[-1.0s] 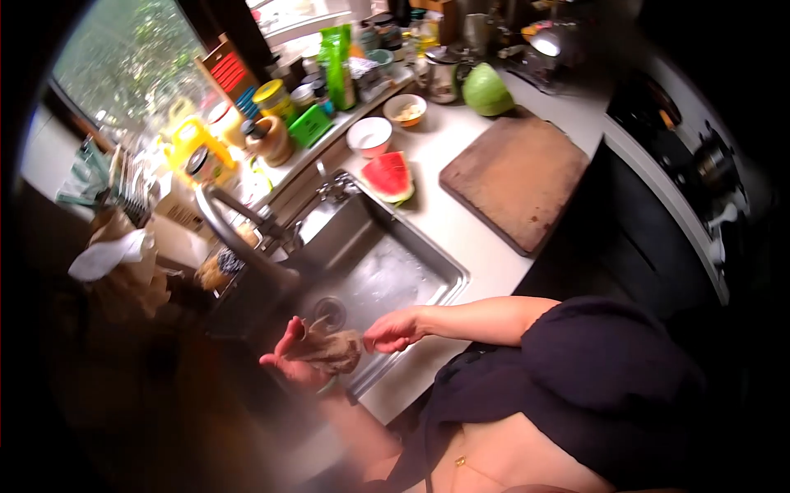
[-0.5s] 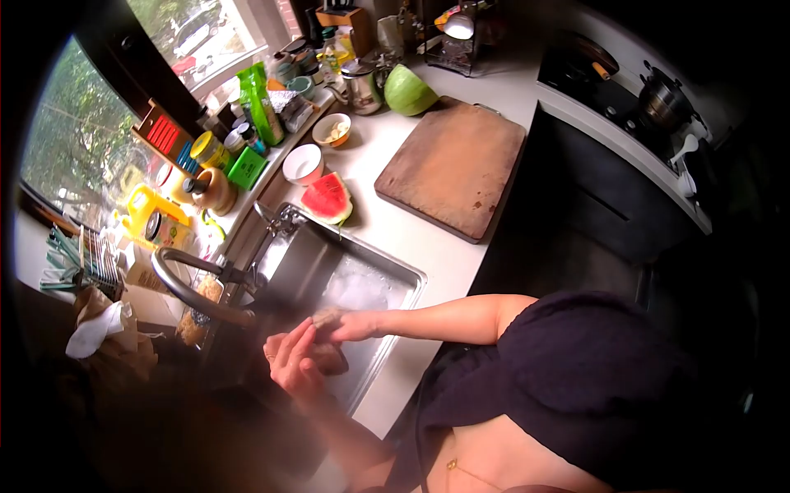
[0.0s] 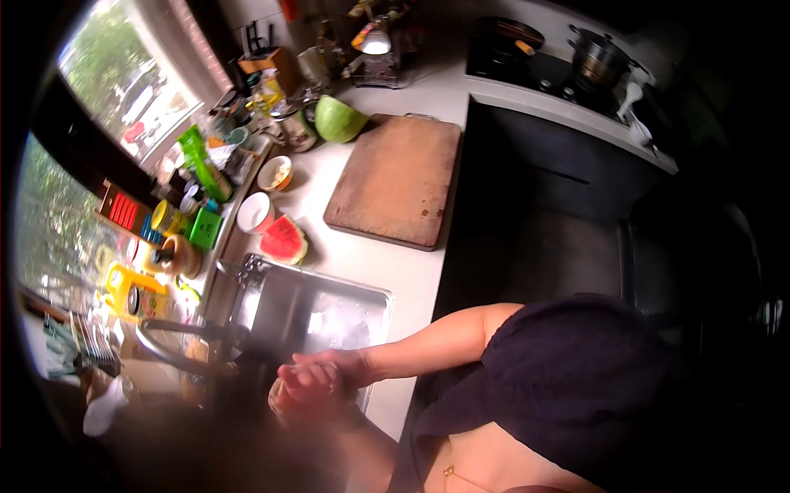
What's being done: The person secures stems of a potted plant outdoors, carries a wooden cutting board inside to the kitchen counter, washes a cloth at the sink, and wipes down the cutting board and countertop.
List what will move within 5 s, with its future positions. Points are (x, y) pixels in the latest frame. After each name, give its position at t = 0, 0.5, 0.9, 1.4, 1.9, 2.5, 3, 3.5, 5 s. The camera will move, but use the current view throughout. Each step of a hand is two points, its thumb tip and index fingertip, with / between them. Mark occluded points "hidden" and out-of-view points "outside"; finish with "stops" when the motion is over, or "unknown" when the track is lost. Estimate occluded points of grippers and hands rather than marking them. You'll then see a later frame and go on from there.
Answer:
brown dishcloth: (311, 387) (354, 298) (443, 89) (347, 98) (408, 96) (396, 102) (400, 101) (370, 98) (517, 150)
left hand: (277, 401)/(277, 361) (337, 349)/(341, 305) (372, 275)/(357, 272) (400, 226)/(388, 245) (396, 214)/(384, 228) (400, 320)/(388, 309) (393, 273)/(384, 276) (390, 264)/(384, 265) (392, 303)/(383, 294)
right hand: (297, 363)/(291, 385) (351, 251)/(342, 277) (448, 73)/(435, 79) (351, 102)/(344, 100) (425, 103)/(417, 94) (411, 111)/(405, 106) (413, 103)/(403, 98) (364, 99)/(364, 91) (510, 133)/(513, 139)

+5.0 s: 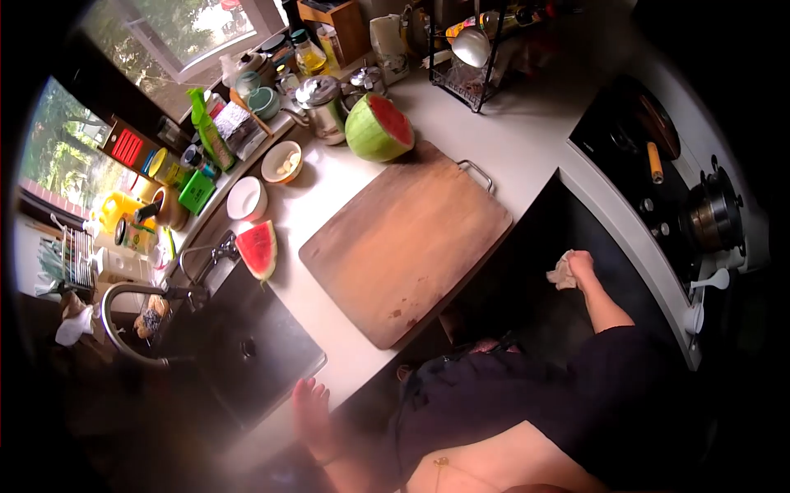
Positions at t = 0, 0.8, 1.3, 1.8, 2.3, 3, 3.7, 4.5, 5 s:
brown dishcloth: (563, 272) (262, 398) (133, 367) (130, 332) (134, 316) (122, 323) (122, 323) hidden hidden
empty white bowl: (247, 198) (247, 198) (247, 198) (247, 198) (247, 198) (214, 242) (304, 372) (606, 277) (618, 264)
dark dish drawer: (617, 261) (617, 261) (617, 261) (617, 261) (617, 261) (617, 261) (617, 261) (617, 261) (629, 286)
left hand: (294, 405)/(300, 381) (233, 426)/(228, 415) (79, 380)/(76, 367) (96, 332)/(106, 337) (106, 312)/(104, 324) (181, 411)/(176, 399) (283, 417)/(274, 391) (610, 278)/(599, 274) (625, 265)/(612, 261)
right hand: (569, 253)/(568, 259) (257, 418)/(239, 414) (202, 335)/(195, 326) (276, 201)/(284, 197) (261, 186)/(267, 197) (229, 229)/(215, 207) (331, 373)/(330, 376) (617, 280)/(627, 262) (620, 279)/(625, 266)

